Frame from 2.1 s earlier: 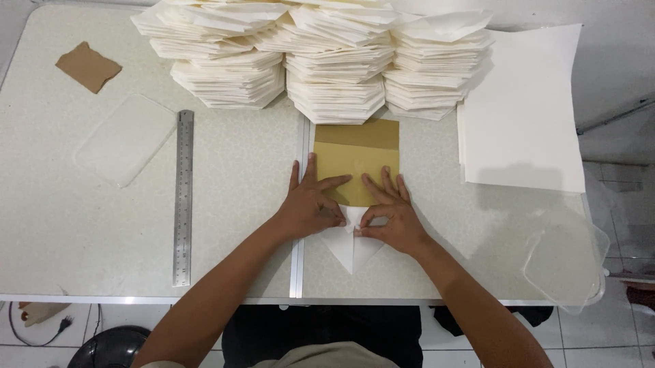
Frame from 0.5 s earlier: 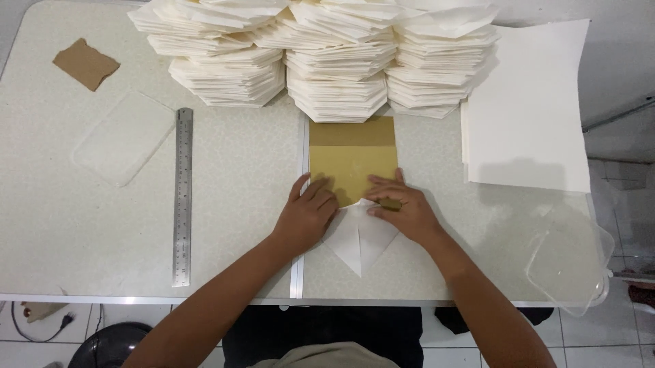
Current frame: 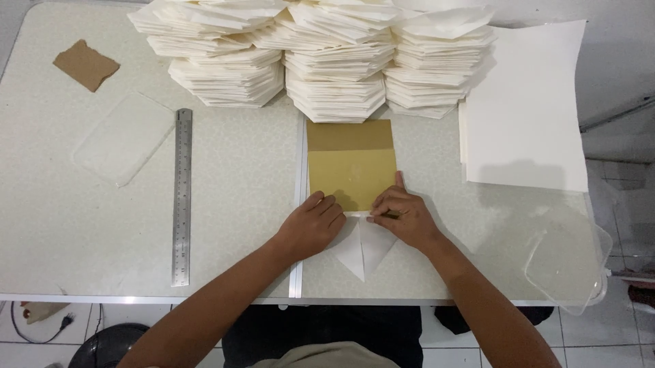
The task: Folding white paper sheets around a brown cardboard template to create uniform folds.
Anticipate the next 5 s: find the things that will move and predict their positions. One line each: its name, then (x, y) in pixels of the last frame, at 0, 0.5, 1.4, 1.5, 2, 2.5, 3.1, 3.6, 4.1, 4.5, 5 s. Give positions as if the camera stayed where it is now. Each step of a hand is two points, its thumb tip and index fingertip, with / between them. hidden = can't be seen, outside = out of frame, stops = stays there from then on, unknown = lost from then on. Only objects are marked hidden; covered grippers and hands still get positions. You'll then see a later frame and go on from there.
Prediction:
folded white paper sheet: (362, 242) (367, 251) (364, 258) (363, 258) (362, 258) (353, 244) (353, 244) (359, 245) (359, 244) (356, 236) (354, 233)
left hand: (336, 219)/(336, 218) (345, 232)/(343, 231) (357, 248)/(352, 250) (358, 251)/(353, 250) (349, 276)/(356, 248) (341, 255)/(350, 236) (339, 263)/(353, 235) (349, 243)/(351, 236) (358, 224)/(351, 218) (356, 207)/(349, 206) (345, 255)/(356, 230)
right hand: (367, 217)/(369, 216) (366, 227)/(372, 227) (358, 245)/(366, 245) (358, 246)/(365, 246) (367, 257)/(358, 253) (366, 254)/(352, 238) (359, 254)/(361, 217) (369, 232)/(371, 216) (367, 233)/(371, 208) (361, 244)/(352, 222) (364, 231)/(349, 218)

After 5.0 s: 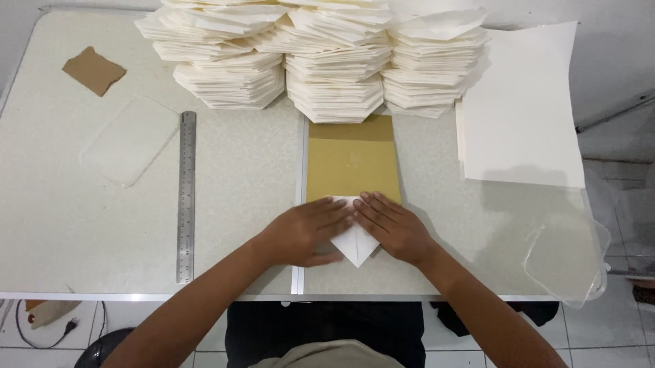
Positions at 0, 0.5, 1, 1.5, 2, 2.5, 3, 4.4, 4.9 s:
left hand: (345, 249)/(356, 225) (343, 240)/(355, 228) (336, 246)/(337, 238) (343, 229)/(337, 226) (340, 221)/(333, 210) (341, 220)/(334, 202) (342, 240)/(337, 203) (332, 225)/(332, 219) (333, 233)/(332, 226)
right hand: (364, 227)/(349, 214) (363, 237)/(349, 222) (350, 247)/(349, 239) (348, 231)/(358, 233) (350, 218)/(360, 211) (360, 230)/(365, 210) (359, 239)/(364, 211) (360, 227)/(366, 224) (360, 240)/(366, 236)

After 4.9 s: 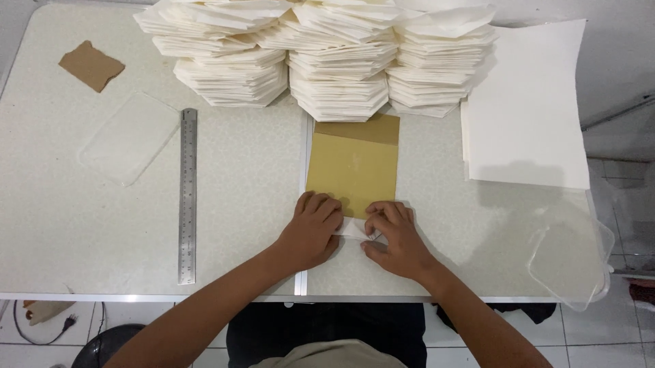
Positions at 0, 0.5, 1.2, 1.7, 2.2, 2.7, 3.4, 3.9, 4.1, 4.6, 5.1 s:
brown cardboard template: (353, 170) (352, 169) (356, 171) (358, 185) (371, 197) (379, 181) (374, 193) (385, 198) (373, 204) (352, 261) (346, 224)
folded white paper sheet: (353, 228) (348, 226) (355, 229) (348, 241) (331, 253) (304, 182) (302, 186) (268, 173) (212, 143) (380, 207) (377, 220)
left hand: (337, 233)/(336, 226) (338, 234)/(333, 232) (345, 238)/(335, 171) (334, 249)/(336, 176) (319, 250)/(322, 172) (298, 185)/(306, 203) (289, 176)/(295, 193) (203, 158)/(214, 173) (139, 132)/(151, 148) (317, 177)/(318, 187) (320, 206)/(316, 192)
right hand: (364, 240)/(370, 237) (360, 226)/(369, 234) (362, 240)/(380, 206) (374, 217)/(397, 161) (403, 177)/(407, 168) (428, 182)/(429, 184) (435, 192)/(432, 205) (448, 197)/(441, 207) (428, 205)/(426, 218) (441, 225)/(436, 226) (338, 237)/(331, 206)

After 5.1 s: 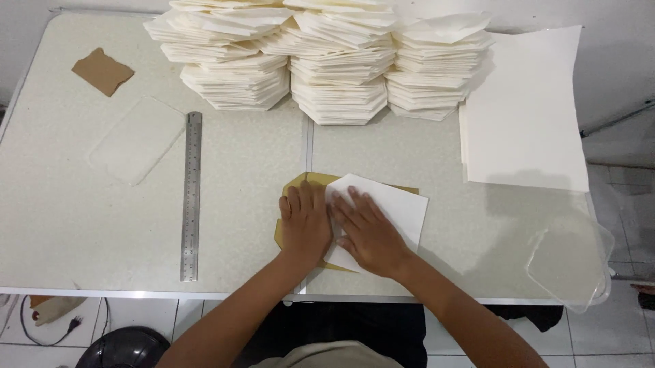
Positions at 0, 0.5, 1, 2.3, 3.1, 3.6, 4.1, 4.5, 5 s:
folded white paper sheet: (377, 222) (375, 228) (370, 228) (368, 228) (361, 242) (364, 251) (342, 197) (345, 195) (343, 200)
left hand: (321, 208)/(317, 194) (328, 217)/(327, 188) (321, 214)/(327, 187) (323, 208)/(326, 188) (320, 211)/(323, 188) (329, 227)/(322, 199) (314, 189)/(316, 185) (331, 246)/(345, 230) (340, 285)/(343, 233)
right hand: (337, 238)/(331, 208) (327, 248)/(333, 192) (332, 211)/(350, 176) (310, 237)/(333, 182) (343, 199)/(347, 183) (353, 202)/(352, 193) (364, 179)/(363, 177) (394, 226)/(386, 226) (327, 305)/(350, 232)

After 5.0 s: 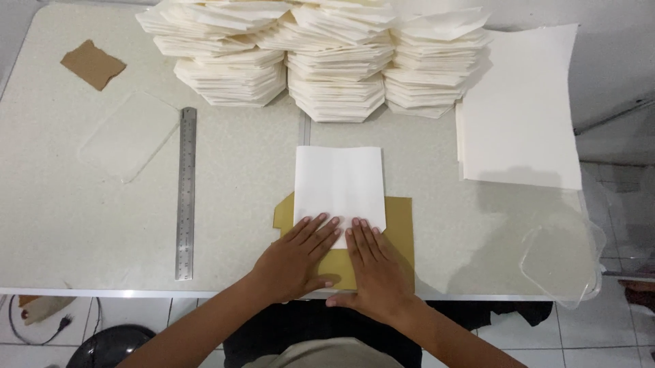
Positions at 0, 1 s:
left hand: (337, 281)/(340, 229) (337, 234)/(344, 223)
right hand: (325, 301)/(348, 229) (376, 243)/(362, 214)

